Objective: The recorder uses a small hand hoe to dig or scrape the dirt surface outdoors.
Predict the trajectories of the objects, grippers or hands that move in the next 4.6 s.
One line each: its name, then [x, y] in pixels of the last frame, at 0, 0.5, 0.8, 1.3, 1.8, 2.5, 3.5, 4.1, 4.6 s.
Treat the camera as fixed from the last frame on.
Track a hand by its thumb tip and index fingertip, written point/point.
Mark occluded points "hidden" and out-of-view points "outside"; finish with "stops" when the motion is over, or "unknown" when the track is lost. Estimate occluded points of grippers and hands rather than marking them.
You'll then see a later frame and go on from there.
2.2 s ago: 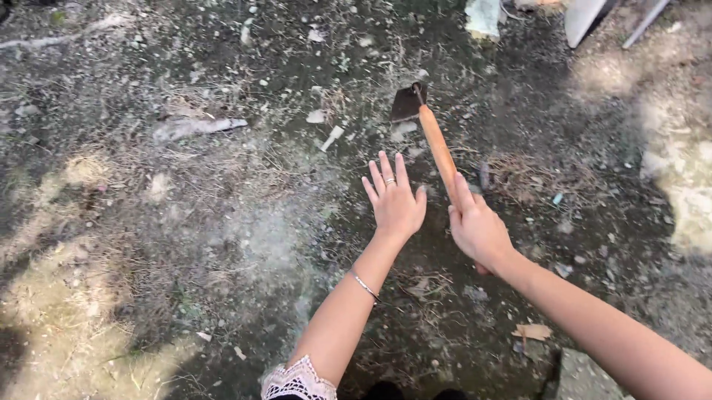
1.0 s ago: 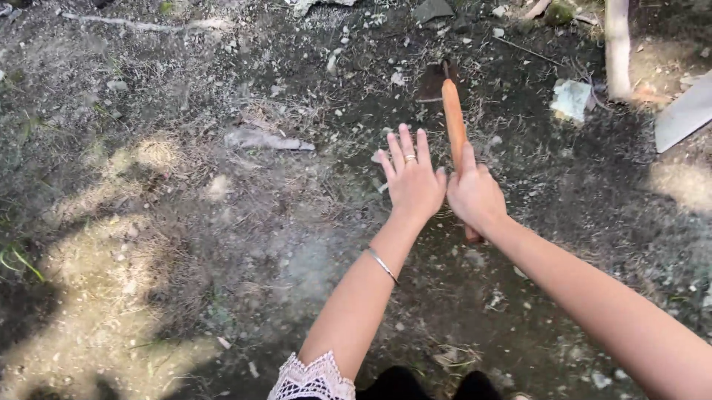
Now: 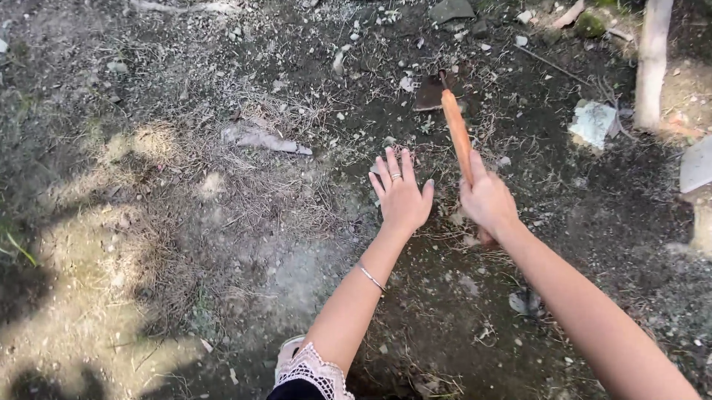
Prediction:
small hand hoe with wooden handle: [458, 136] [470, 162] [453, 163] [467, 158] [470, 151] [468, 170] [465, 185] [492, 248] [494, 242]
left hand: [430, 183]/[401, 151] [421, 193]/[393, 163] [422, 195]/[391, 167] [416, 198]/[386, 170] [424, 196]/[393, 167] [426, 197]/[395, 167] [424, 204]/[393, 173] [440, 245]/[414, 212] [428, 249]/[394, 221]
right hand: [463, 181]/[476, 149] [482, 221]/[493, 185] [471, 219]/[475, 184] [480, 206]/[490, 172] [479, 211]/[493, 177] [476, 212]/[487, 183] [482, 240]/[489, 203] [530, 318]/[526, 273] [516, 305]/[525, 262]

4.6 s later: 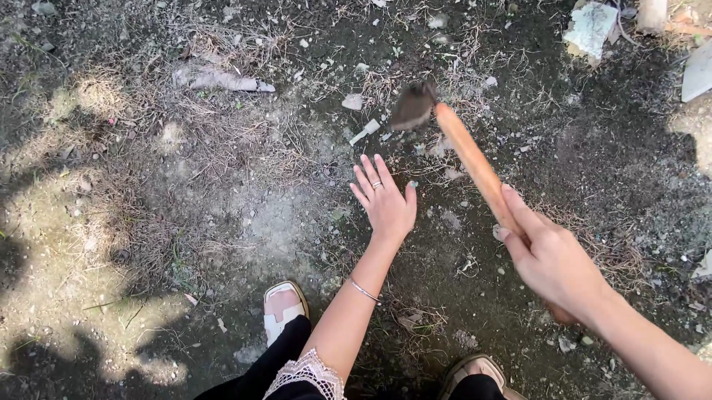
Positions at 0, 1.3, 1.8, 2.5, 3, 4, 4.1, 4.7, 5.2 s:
small hand hoe with wooden handle: [476, 167] [478, 166] [491, 194] [517, 205] [444, 135] [437, 114] [420, 109] [427, 97] [408, 96]
left hand: [410, 185]/[373, 157] [411, 185]/[375, 155] [416, 185]/[380, 155] [419, 184]/[384, 154] [398, 172]/[359, 146] [383, 158]/[343, 135] [381, 159]/[340, 136] [380, 162]/[340, 140] [376, 160]/[335, 138]
right hand: [498, 230]/[509, 185] [502, 231]/[510, 184] [537, 265]/[531, 211] [560, 275]/[560, 227] [470, 193]/[472, 149] [464, 176]/[466, 135] [449, 168]/[450, 128] [454, 171]/[461, 125] [444, 172]/[445, 129]

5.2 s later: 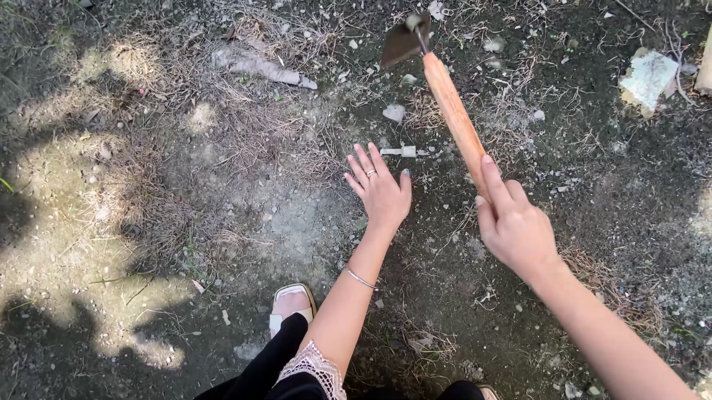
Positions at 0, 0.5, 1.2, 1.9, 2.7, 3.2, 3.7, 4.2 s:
small hand hoe with wooden handle: [456, 118] [478, 115] [468, 136] [475, 145] [494, 125] [502, 115] [493, 118] [466, 164]
right hand: [481, 201]/[489, 158] [497, 196]/[508, 151] [491, 200]/[493, 160] [508, 207]/[507, 165] [512, 203]/[525, 160] [510, 192]/[528, 148] [504, 193]/[520, 149] [489, 218]/[493, 177]

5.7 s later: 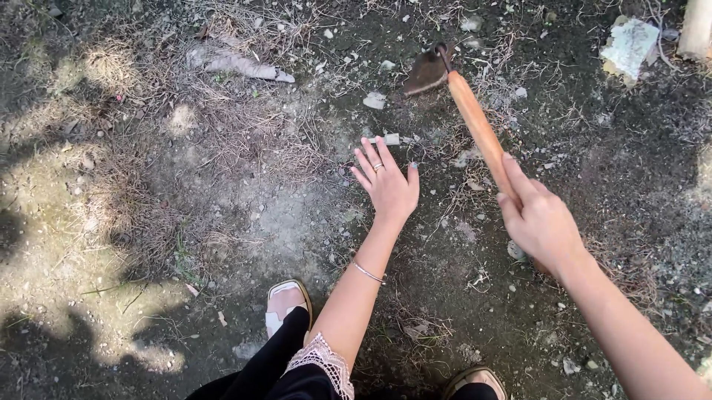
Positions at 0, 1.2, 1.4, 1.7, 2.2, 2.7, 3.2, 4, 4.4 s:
small hand hoe with wooden handle: [482, 131] [477, 96] [479, 97] [470, 103] [477, 97] [513, 79] [501, 73] [314, 95] [278, 106]
left hand: [413, 166]/[374, 139] [399, 161]/[358, 134] [404, 161]/[363, 132] [407, 153]/[366, 124] [403, 153]/[361, 126] [400, 150]/[359, 122] [398, 147]/[358, 122] [294, 159]/[242, 158] [276, 177]/[222, 182]
right hand: [504, 195]/[512, 154] [490, 139]/[505, 96] [489, 148]/[496, 108] [482, 149]/[497, 110] [488, 143]/[503, 104] [513, 131]/[534, 92] [503, 133]/[521, 92] [349, 148]/[346, 108] [320, 158]/[312, 119]

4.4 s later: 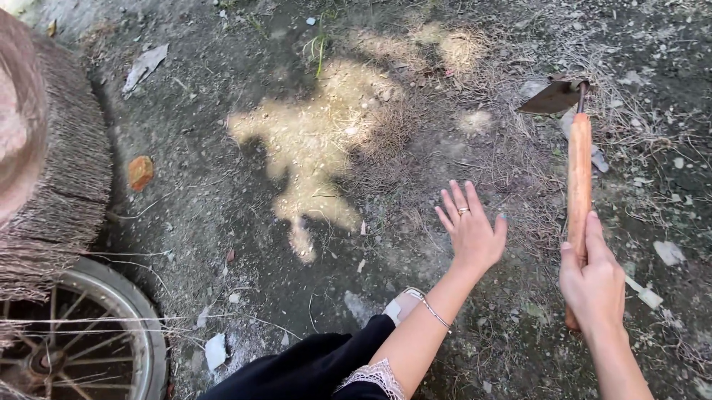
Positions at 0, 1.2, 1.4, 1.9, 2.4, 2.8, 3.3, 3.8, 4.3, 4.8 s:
small hand hoe with wooden handle: [580, 178] [586, 182] [589, 182] [597, 186] [610, 190] [653, 209] outside outside outside outside
left hand: [502, 217]/[462, 183] [510, 218]/[471, 184] [512, 219]/[475, 183] [522, 220]/[484, 184] [530, 222]/[492, 185] [556, 232]/[520, 190] [632, 277]/[602, 222] [697, 339]/[676, 273] [697, 351]/[687, 285] outside
right hand: [568, 245]/[596, 212] [572, 246]/[604, 215] [575, 249]/[608, 217] [582, 253]/[613, 221] [593, 259]/[627, 225] [627, 278]/[668, 248] outside outside outside outside

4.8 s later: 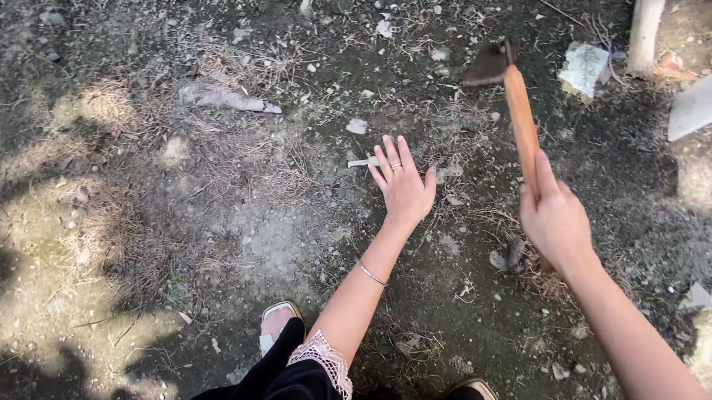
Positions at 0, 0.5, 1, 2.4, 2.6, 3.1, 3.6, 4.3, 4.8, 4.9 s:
small hand hoe with wooden handle: [523, 124] [513, 161] [536, 122] [550, 117] [522, 135] [521, 128] [516, 133] [514, 133] [525, 160] [529, 166]
right hand: [526, 189]/[543, 152] [525, 221]/[539, 183] [539, 175]/[556, 141] [553, 173]/[571, 132] [543, 171]/[555, 130] [537, 163]/[543, 125] [527, 177]/[536, 138] [526, 179]/[537, 141] [548, 211]/[558, 170] [554, 218]/[562, 176]

